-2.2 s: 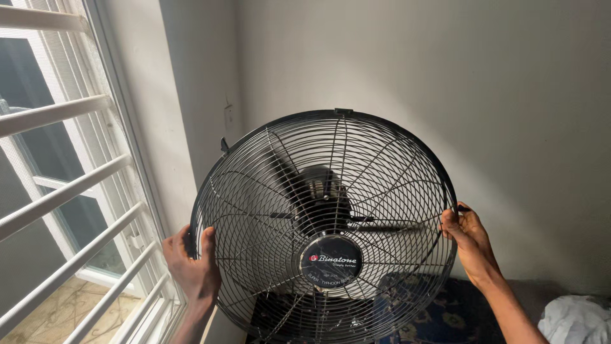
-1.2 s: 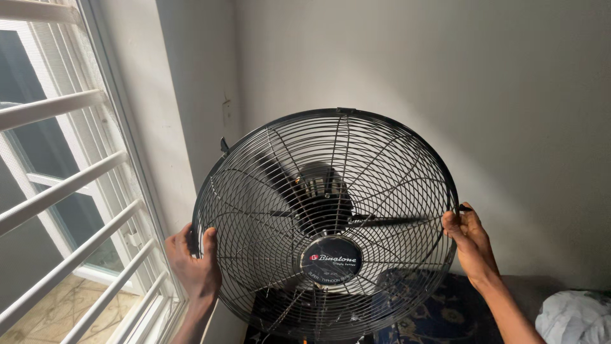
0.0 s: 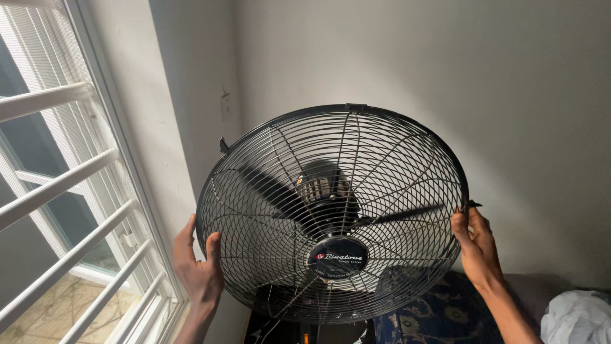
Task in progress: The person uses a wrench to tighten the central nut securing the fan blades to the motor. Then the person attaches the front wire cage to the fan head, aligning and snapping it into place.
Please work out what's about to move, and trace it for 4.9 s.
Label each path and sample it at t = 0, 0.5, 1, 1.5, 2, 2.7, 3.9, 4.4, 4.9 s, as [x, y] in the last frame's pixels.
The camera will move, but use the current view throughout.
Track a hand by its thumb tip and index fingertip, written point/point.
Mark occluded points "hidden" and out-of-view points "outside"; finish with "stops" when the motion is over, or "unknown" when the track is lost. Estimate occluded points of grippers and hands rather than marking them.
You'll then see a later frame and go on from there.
black fan head with wire cage: [333, 220] [329, 221] [333, 219] [334, 219] [332, 217] [333, 215] [340, 209] [336, 218] [345, 217]
right hand: [455, 218]/[451, 219] [453, 224]/[454, 209] [458, 225]/[456, 209] [459, 224]/[457, 207] [454, 225]/[456, 206] [459, 247]/[455, 238] [462, 242]/[458, 241] [409, 195]/[425, 184] [225, 166]/[256, 129]

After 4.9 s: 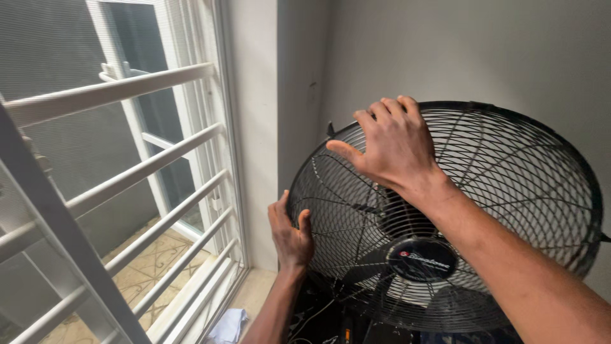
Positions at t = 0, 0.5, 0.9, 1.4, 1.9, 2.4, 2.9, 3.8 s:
black fan head with wire cage: [439, 222] [433, 220] [428, 221] [430, 219] [423, 220] [435, 224] [434, 221] [436, 218]
left hand: [307, 210]/[285, 192] [301, 206]/[284, 192] [309, 157]/[310, 154] [311, 152]/[313, 160] [307, 150]/[309, 155] [307, 156]/[312, 156] [310, 152]/[313, 157] [314, 149]/[317, 158]
right hand: [329, 149]/[361, 118] [355, 125]/[361, 122] [356, 126]/[357, 119] [326, 155]/[340, 124] [336, 200]/[339, 118] [337, 206]/[305, 150] [348, 215]/[324, 122] [351, 124]/[363, 97]

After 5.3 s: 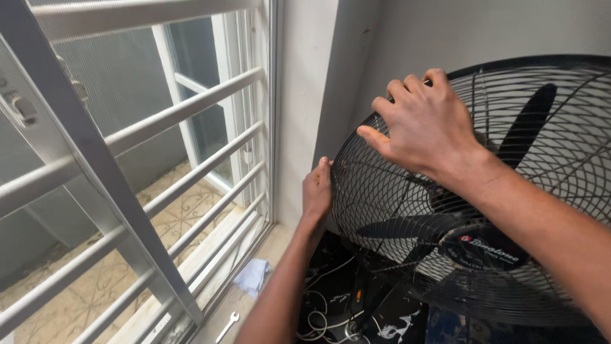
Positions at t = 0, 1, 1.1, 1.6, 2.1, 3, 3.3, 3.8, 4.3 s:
black fan head with wire cage: [487, 201] [471, 199] [464, 195] [459, 199] [458, 190] [453, 230] [454, 236] [432, 238] [419, 239]
left hand: [324, 161]/[335, 171] [342, 216]/[339, 209] [344, 215]/[342, 208] [339, 212]/[340, 207] [343, 218]/[346, 214] [346, 222]/[348, 220] [344, 224]/[346, 224] [327, 205]/[353, 229] [333, 202]/[341, 227]
right hand: [360, 132]/[391, 111] [362, 232]/[341, 185] [366, 233]/[337, 188] [366, 224]/[349, 181] [339, 209]/[336, 189] [362, 233]/[341, 216] [356, 236]/[345, 220] [358, 236]/[349, 223] [342, 241]/[347, 231]

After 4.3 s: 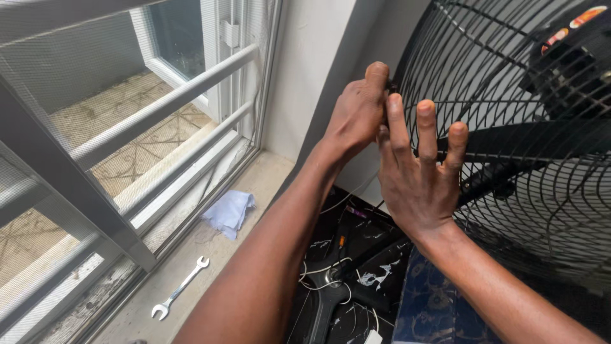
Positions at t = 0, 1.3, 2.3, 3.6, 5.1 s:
black fan head with wire cage: [549, 129] [575, 106] outside outside [581, 186]
left hand: [378, 62]/[379, 112] [431, 57]/[463, 73] [389, 31]/[443, 65] [471, 222]/[425, 194] [498, 213]/[490, 212]
right hand: [381, 133]/[396, 114] [381, 143]/[390, 145] [378, 147]/[388, 139] outside [451, 207]/[449, 205]

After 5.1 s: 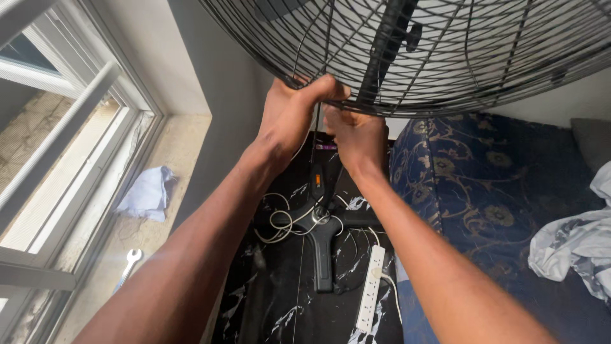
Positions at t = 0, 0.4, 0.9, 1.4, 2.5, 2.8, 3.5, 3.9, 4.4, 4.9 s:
black fan head with wire cage: [420, 29] [430, 9] outside outside outside outside outside outside stops
left hand: [333, 90]/[337, 93] [333, 92]/[335, 101] [335, 92]/[331, 99] [319, 98]/[316, 93] [328, 89]/[311, 80] [325, 92]/[324, 91] [313, 114]/[305, 108] [308, 84]/[247, 71] [364, 21]/[187, 44] outside
right hand: [326, 106]/[328, 106] [329, 112]/[315, 118] [346, 99]/[333, 95] [492, 133]/[423, 121] [401, 96]/[343, 87] [389, 101]/[337, 90] [565, 105]/[519, 108] outside outside [583, 102]/[582, 112]

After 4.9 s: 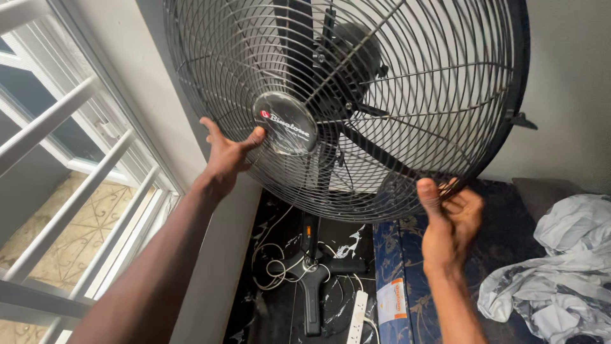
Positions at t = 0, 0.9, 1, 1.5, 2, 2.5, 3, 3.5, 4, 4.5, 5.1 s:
black fan head with wire cage: [334, 91] [324, 105] [327, 112] [327, 117] [328, 119] [330, 129] [324, 129] [324, 132] [315, 149] [307, 145] [319, 151]
left hand: [260, 130]/[198, 124] [293, 213]/[343, 207] [290, 212]/[338, 205] [285, 200]/[316, 203] [285, 196]/[320, 197] [291, 199]/[312, 209] [289, 200]/[326, 203] [284, 196]/[315, 189] [287, 188]/[322, 188] [291, 174]/[327, 179] [271, 186]/[311, 178]
right hand: [424, 189]/[441, 191] [373, 210]/[411, 217] [371, 212]/[410, 217] [378, 216]/[416, 219] [411, 234]/[404, 225] [373, 235]/[355, 245] [359, 234]/[361, 245] [361, 235]/[358, 234] [356, 223]/[361, 213] [350, 230]/[366, 203] [347, 233]/[388, 168]

